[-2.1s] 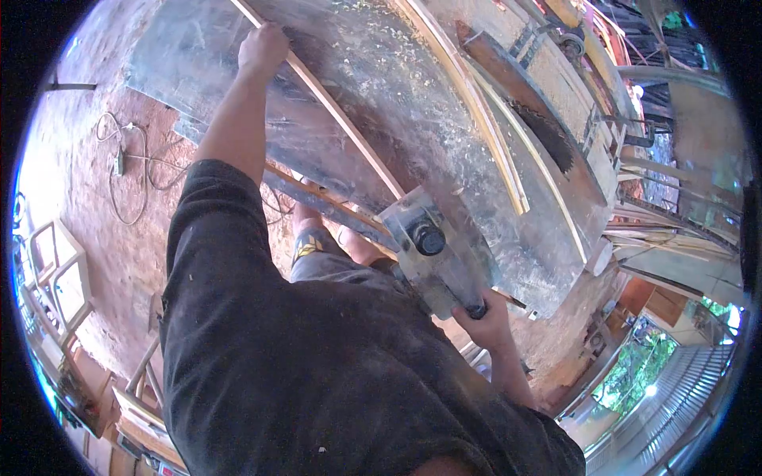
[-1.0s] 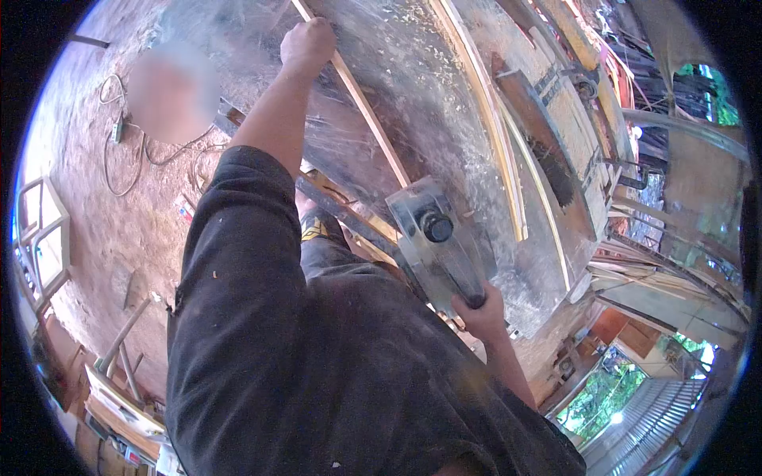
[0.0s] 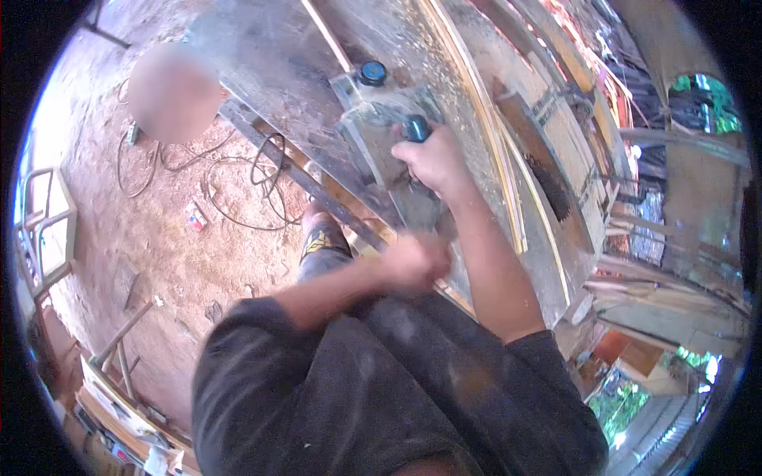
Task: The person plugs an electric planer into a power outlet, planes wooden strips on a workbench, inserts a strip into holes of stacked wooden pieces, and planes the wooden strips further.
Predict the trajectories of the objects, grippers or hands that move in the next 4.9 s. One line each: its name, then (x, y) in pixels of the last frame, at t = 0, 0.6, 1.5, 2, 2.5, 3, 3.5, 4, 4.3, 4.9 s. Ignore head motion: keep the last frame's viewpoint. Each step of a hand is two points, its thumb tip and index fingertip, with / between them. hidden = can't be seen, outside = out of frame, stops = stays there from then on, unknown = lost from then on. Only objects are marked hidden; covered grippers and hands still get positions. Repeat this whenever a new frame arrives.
gray electric hand planer: (393, 140) (375, 110) outside outside (461, 128) (491, 295) (451, 275) (449, 275) (441, 254) (378, 146)
long thin wooden strip: (339, 54) (334, 43) (354, 64) (350, 49) (326, 63) (356, 94) (354, 104) (352, 96) (349, 93) (313, 34)
left hand: (435, 264)/(435, 259) (450, 252)/(453, 247) (457, 256)/(460, 246) (451, 261)/(461, 249) (348, 237)/(327, 247) (340, 40)/(328, 54) (334, 56)/(329, 59) (336, 54)/(332, 60) (335, 55)/(333, 61) (331, 59)/(327, 59)
right hand: (399, 144)/(401, 137) (385, 123)/(391, 120) outside outside (480, 163)/(484, 150) (498, 329)/(504, 321) (460, 320)/(466, 310) (460, 317)/(465, 305) (451, 301)/(459, 289) (391, 157)/(396, 152)

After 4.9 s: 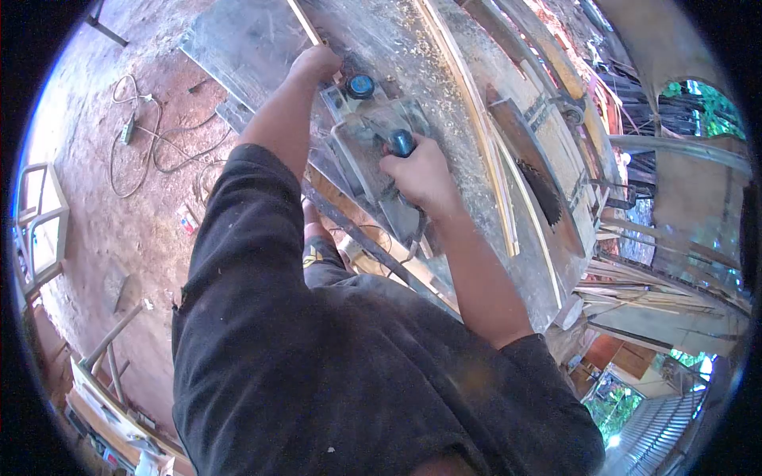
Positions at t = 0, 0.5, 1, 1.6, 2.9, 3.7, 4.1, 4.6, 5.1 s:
gray electric hand planer: (379, 149) (379, 146) (343, 78) (309, 32) outside (481, 301) (437, 277) (439, 280) (408, 222)
long thin wooden strip: (314, 38) (327, 61) (312, 36) (360, 122) (320, 53) (345, 108) (347, 114) stops
left hand: (330, 64)/(326, 63) (442, 267)/(440, 261) (441, 256)/(444, 251) (403, 155)/(401, 153) (412, 185)/(401, 182) (335, 86)/(330, 84) stops
right hand: (391, 160)/(396, 155) (386, 155)/(392, 151) (349, 83)/(353, 81) (311, 28)/(314, 29) outside (480, 332)/(489, 319) (447, 320)/(453, 304) (449, 322)/(456, 308) (413, 255)/(424, 244)

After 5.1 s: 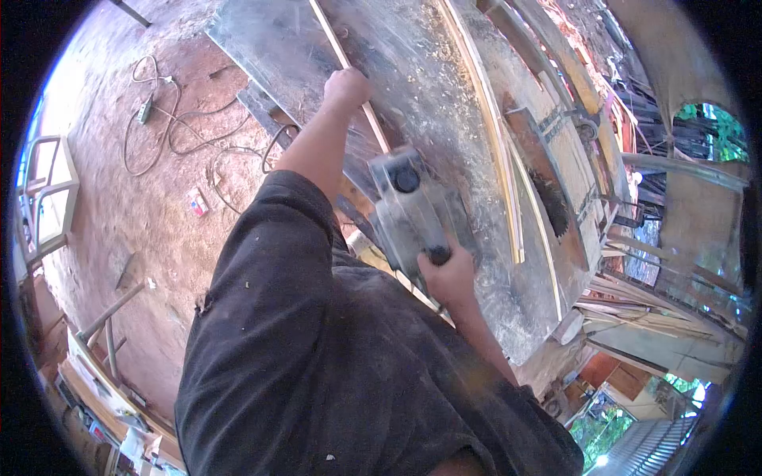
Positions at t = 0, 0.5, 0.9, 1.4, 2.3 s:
gray electric hand planer: (419, 220) (397, 167) (372, 116) (349, 72) outside
long thin wooden strip: (369, 115) (346, 67) (339, 54) (308, 9) (344, 57)
left hand: (359, 81)/(354, 81) (328, 22)/(323, 17) (329, 19)/(318, 4) (402, 207)/(403, 201) (434, 228)/(442, 222)
right hand: (422, 252)/(433, 243) (403, 201)/(413, 194) (378, 130)/(389, 127) (351, 71)/(360, 66) outside

